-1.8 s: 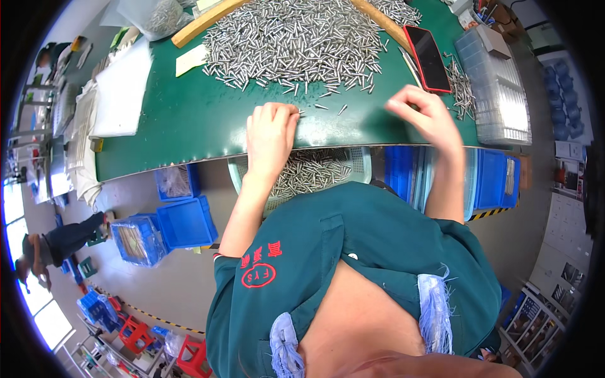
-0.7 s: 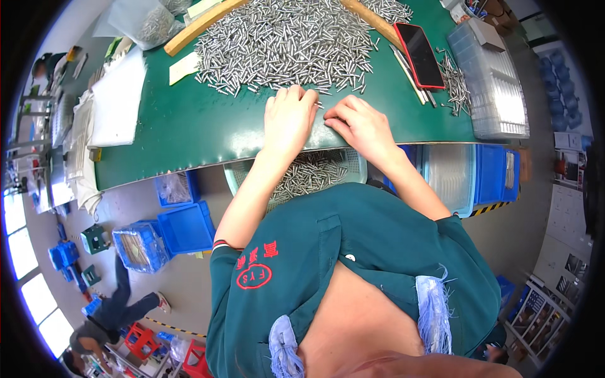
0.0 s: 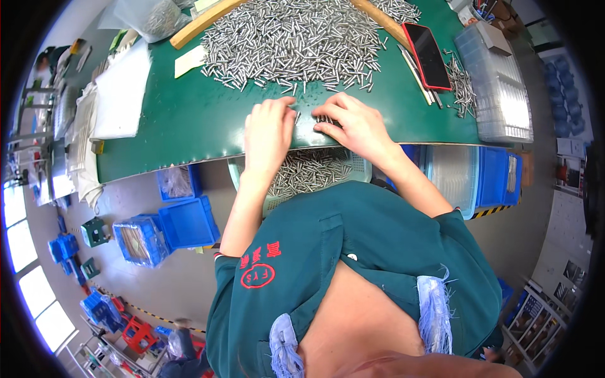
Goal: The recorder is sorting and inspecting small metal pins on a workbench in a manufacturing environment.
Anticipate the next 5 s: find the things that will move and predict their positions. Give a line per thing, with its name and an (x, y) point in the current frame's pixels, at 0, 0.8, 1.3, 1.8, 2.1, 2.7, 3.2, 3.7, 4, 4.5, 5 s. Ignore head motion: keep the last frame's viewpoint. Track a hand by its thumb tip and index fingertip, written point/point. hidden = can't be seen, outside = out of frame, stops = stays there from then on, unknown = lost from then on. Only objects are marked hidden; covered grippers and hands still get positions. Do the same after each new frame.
bunch of small metal pins: (324, 120) (321, 128) (320, 153) (317, 148) (316, 148) (311, 151) (311, 157) hidden hidden hidden hidden
bunch of small metal pins: hidden hidden hidden hidden hidden hidden hidden (296, 87) (307, 110) (308, 127) (312, 132)
left hand: (297, 116)/(294, 105) (309, 135)/(309, 128) (308, 150)/(323, 152) (317, 151)/(329, 149) (316, 150)/(328, 149) (318, 156)/(327, 150) (276, 132)/(277, 118) (296, 96)/(286, 82) (304, 120)/(302, 105) (301, 138)/(297, 122) (299, 140)/(300, 133)
right hand: (320, 128)/(323, 118) (320, 136)/(318, 119) (322, 156)/(317, 145) (328, 154)/(310, 132) (327, 154)/(310, 124) (320, 148)/(311, 141) (320, 149)/(312, 146) (324, 108)/(319, 87) (322, 111)/(319, 101) (313, 136)/(314, 120) (314, 141)/(316, 127)

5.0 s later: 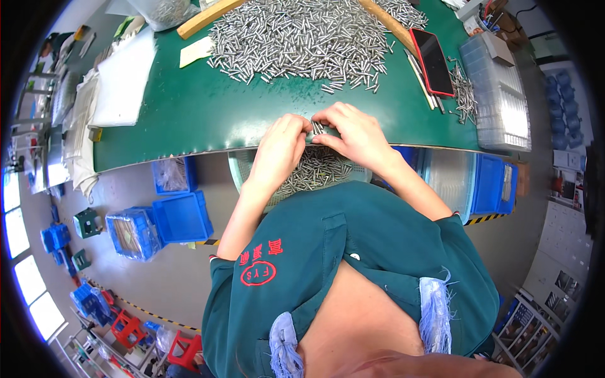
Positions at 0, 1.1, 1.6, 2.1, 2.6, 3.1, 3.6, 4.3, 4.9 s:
bunch of small metal pins: (317, 129) (323, 125) hidden hidden hidden (316, 124) (318, 128) (320, 130) (329, 147)
left hand: (303, 136)/(305, 129) (314, 138)/(318, 125) (329, 131)/(331, 121) (306, 119)/(307, 110) (314, 109)/(321, 94) (314, 132)/(313, 116) (307, 138)/(304, 126) (302, 141)/(305, 132) (323, 144)/(339, 149)
right hand: (318, 138)/(320, 124) (335, 114)/(335, 110) (405, 16)/(409, 14) (335, 97)/(333, 90) (338, 114)/(336, 107) (329, 125)/(327, 116) (324, 134)/(323, 119) (320, 138)/(318, 122) (334, 152)/(327, 140)

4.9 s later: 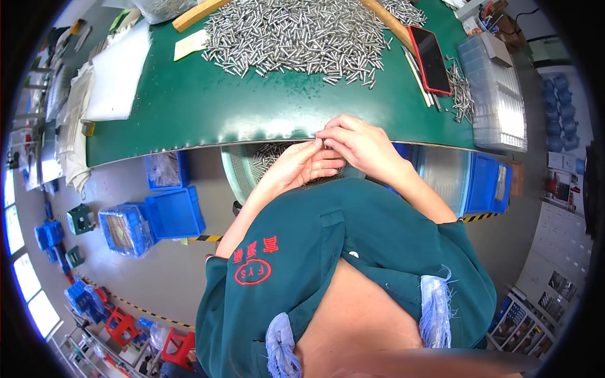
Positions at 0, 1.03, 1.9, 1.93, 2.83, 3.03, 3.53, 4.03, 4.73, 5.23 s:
bunch of small metal pins: (323, 144) (318, 140) (314, 135) (314, 135) (287, 124) (292, 125) (304, 134) (310, 139) (303, 154) hidden
left hand: (318, 140)/(334, 145) (315, 143)/(325, 133) (313, 137)/(325, 142) (313, 137)/(325, 143) (286, 126)/(302, 127) (290, 128)/(305, 130) (305, 138)/(316, 139) (312, 147)/(318, 148) (303, 162)/(300, 167) (289, 171)/(289, 163)
right hand: (329, 148)/(322, 136) (329, 144)/(316, 113) (325, 139)/(314, 115) (325, 138)/(314, 114) (323, 145)/(311, 140) (320, 133)/(311, 127) (311, 138)/(303, 124) (314, 127)/(303, 130) (330, 115)/(320, 108) outside

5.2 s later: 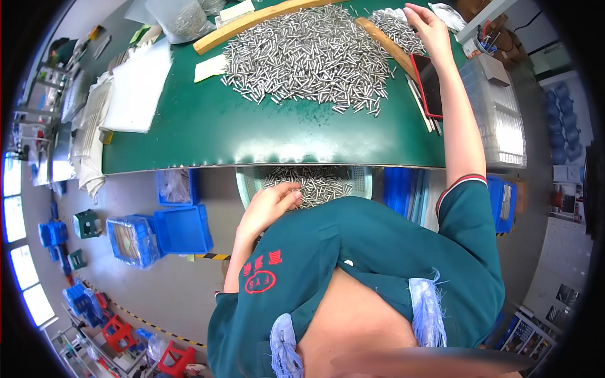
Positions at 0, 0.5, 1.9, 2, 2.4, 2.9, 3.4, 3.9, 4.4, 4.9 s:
left hand: (297, 194)/(297, 186) (261, 106)/(259, 90) (285, 130)/(285, 122) (286, 129)/(285, 121) (307, 128)/(302, 125) (301, 138)/(295, 133) (309, 125)/(303, 124) (173, 124)/(161, 110) (316, 136)/(320, 124) (311, 120)/(311, 111)
right hand: (401, 13)/(400, 8) (320, 134)/(318, 108) (328, 137)/(327, 129) (327, 138)/(326, 130) (326, 139)/(325, 129) (327, 139)/(326, 131) (326, 138)/(326, 131) (330, 136)/(329, 129) (336, 135)/(335, 124) (328, 143)/(329, 135)

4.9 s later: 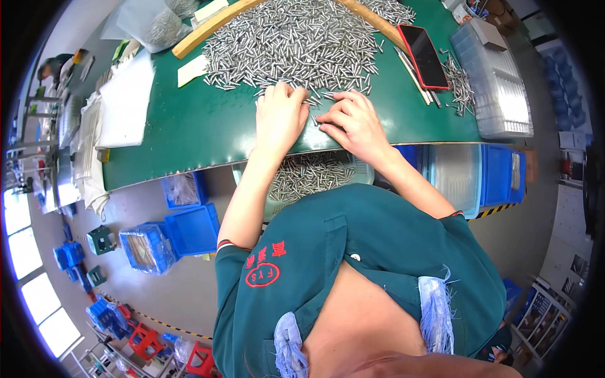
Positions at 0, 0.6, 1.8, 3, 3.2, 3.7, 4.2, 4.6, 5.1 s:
left hand: (305, 106)/(303, 96) (297, 106)/(292, 101) (282, 93)/(280, 89) (282, 97)/(279, 89) (305, 98)/(300, 89) (283, 94)/(280, 89) (287, 82)/(283, 82) (292, 86)/(287, 84) (294, 86)/(285, 83)
right hand: (325, 128)/(324, 120) (323, 130)/(324, 122) (323, 129)/(325, 120) (374, 7)/outside (331, 95)/(330, 84) (326, 124)/(324, 119) stops

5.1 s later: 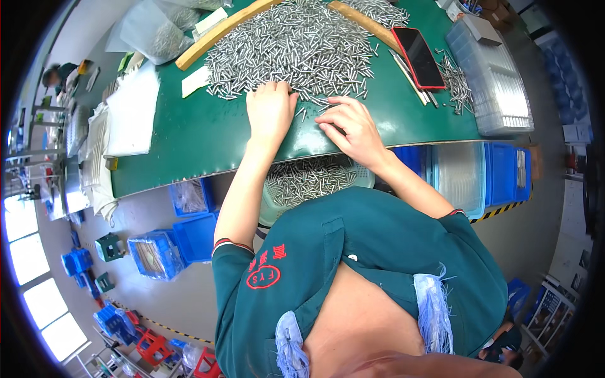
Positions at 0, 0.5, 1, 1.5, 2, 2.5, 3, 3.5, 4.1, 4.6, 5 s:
bunch of small metal pins: hidden hidden hidden hidden (313, 118) (321, 128) (321, 126) (312, 129) (309, 138) (300, 137) (298, 132)
left hand: (293, 94)/(284, 91) (320, 110)/(321, 102) (280, 107)/(283, 100) (282, 99)/(279, 85) (307, 125)/(302, 114) (320, 135)/(317, 124) (324, 131)/(319, 124) (305, 144)/(305, 137) (278, 125)/(276, 116) (289, 143)/(283, 137) (283, 141)/(289, 130)
right hand: (324, 127)/(322, 122) (343, 95)/(324, 94) (459, 76)/(435, 57) (408, 80)/(397, 75) (328, 121)/(330, 115) (332, 126)/(335, 122) (390, 7)/outside (327, 141)/(321, 133) (323, 132)/(311, 124) (315, 149)/(312, 134) (312, 140)/(310, 129)

